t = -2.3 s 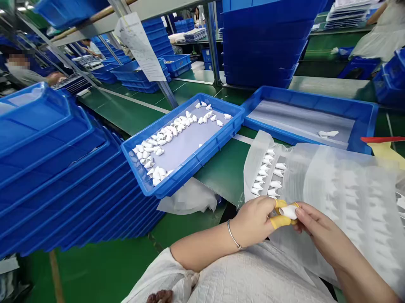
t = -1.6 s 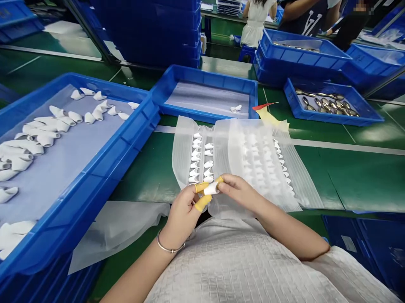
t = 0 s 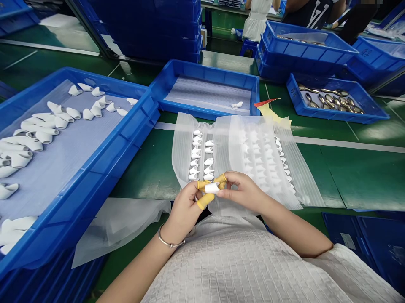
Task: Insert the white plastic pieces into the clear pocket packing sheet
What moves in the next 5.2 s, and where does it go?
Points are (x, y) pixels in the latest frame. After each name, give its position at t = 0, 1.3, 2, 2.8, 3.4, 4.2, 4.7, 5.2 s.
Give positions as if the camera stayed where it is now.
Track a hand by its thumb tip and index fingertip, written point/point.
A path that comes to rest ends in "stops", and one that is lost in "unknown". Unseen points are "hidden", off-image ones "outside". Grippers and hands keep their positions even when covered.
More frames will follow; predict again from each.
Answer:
white plastic piece: (212, 188) (213, 189) (212, 190) (201, 174) (203, 190) (205, 189) (205, 189) (208, 190)
left hand: (211, 193)/(210, 189) (212, 194)/(206, 195) (212, 195)/(210, 189) (202, 186)/(196, 169) (204, 190)/(201, 196) (207, 191)/(202, 197) (207, 192)/(204, 196) (208, 193)/(208, 197)
right hand: (215, 194)/(216, 189) (215, 180)/(219, 191) (215, 184)/(214, 188) (203, 172)/(206, 173) (200, 180)/(208, 184) (203, 192)/(211, 186) (205, 191)/(212, 188) (211, 192)/(216, 192)

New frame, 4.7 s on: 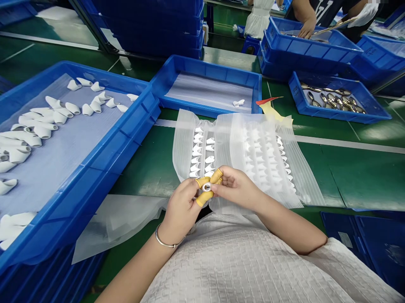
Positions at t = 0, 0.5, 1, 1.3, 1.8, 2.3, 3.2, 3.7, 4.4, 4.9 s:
white plastic piece: (207, 187) (210, 188) (208, 188) (210, 185) (210, 187) (213, 189) (215, 191) (213, 190) (210, 189) (209, 181)
left hand: (209, 190)/(206, 194) (210, 191)/(209, 194) (211, 191)/(202, 196) (209, 189)/(202, 189) (212, 192)/(203, 191) (211, 192)/(201, 201) (214, 193)/(201, 203) (214, 193)/(204, 200) (212, 193)/(208, 192) (203, 187)/(203, 175)
right hand: (207, 189)/(214, 185) (213, 189)/(218, 190) (211, 187)/(214, 185) (209, 188)/(215, 189) (211, 194)/(207, 187) (212, 189)/(216, 185) (216, 193)/(218, 187) (208, 191)/(216, 188) (215, 176)/(220, 181) (211, 176)/(216, 179)

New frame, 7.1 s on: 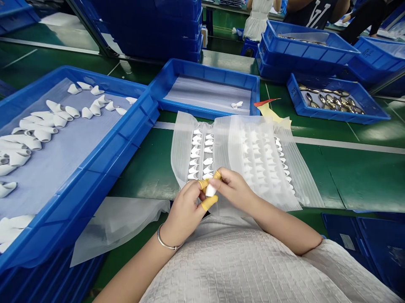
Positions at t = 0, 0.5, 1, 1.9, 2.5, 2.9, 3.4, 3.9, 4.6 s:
left hand: (213, 194)/(208, 194) (212, 195)/(206, 197) (213, 196)/(206, 197) (213, 197)/(208, 197) (213, 198)/(208, 198) (213, 199)/(211, 196) (213, 197)/(207, 199) (216, 198)/(204, 198) (209, 195)/(202, 184)
right hand: (207, 181)/(218, 185) (205, 191)/(218, 188) (211, 188)/(216, 186) (214, 190)/(218, 189) (214, 190)/(219, 191) (217, 188)/(218, 191) (215, 192)/(218, 192) (216, 191)/(215, 192) (206, 182)/(214, 181)

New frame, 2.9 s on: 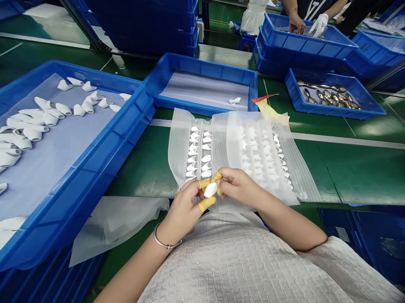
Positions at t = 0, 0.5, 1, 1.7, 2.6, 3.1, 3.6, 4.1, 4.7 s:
white plastic piece: (211, 189) (210, 190) (209, 190) (207, 183) (238, 107) stops
white plastic piece: hidden hidden hidden hidden hidden hidden (81, 154) (203, 185) (204, 182)
white plastic piece: hidden hidden hidden hidden hidden hidden (79, 166) (195, 195) (195, 199)
left hand: (212, 196)/(210, 194) (212, 195)/(205, 197) (214, 195)/(203, 196) (207, 192)/(200, 181) outside (1, 185)/outside (76, 154)/(83, 144) (202, 186)/(203, 173) (205, 184)/(204, 186)
right hand: (216, 185)/(216, 188) (213, 189)/(217, 189) (215, 189)/(213, 189) (204, 179)/(212, 178) unknown

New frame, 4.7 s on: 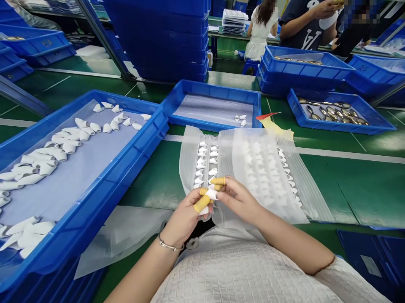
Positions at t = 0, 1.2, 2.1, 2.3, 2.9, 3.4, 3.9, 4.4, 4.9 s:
left hand: (213, 196)/(212, 198) (222, 209)/(219, 197) (220, 209)/(216, 198) (219, 208)/(216, 197) (220, 209)/(219, 198) (214, 201)/(212, 191) (213, 203)/(211, 198) (209, 199)/(210, 205) (215, 205)/(214, 196)
right hand: (213, 196)/(210, 189) (222, 178)/(223, 186) (223, 184)/(223, 184) (223, 182)/(223, 192) (220, 183)/(223, 194) (218, 195)/(219, 201) (217, 195)/(219, 199) (216, 201)/(217, 201) (217, 196)/(220, 200)

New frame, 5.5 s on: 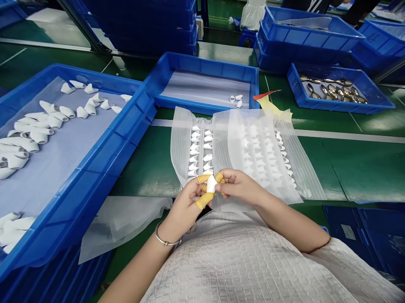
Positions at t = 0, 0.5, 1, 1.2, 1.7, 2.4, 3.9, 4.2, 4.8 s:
left hand: (212, 192)/(213, 179) (215, 192)/(212, 185) (214, 190)/(210, 184) (214, 191)/(210, 184) (214, 192)/(211, 184) (211, 191)/(207, 179) (209, 188)/(204, 185) (208, 189)/(205, 186) (208, 190)/(204, 189)
right hand: (212, 188)/(217, 188) (212, 193)/(216, 188) (213, 193)/(215, 188) (213, 193)/(215, 188) (213, 193)/(214, 189) (213, 183)/(209, 180) (212, 188)/(209, 179) (213, 190)/(211, 182) (212, 193)/(211, 184)

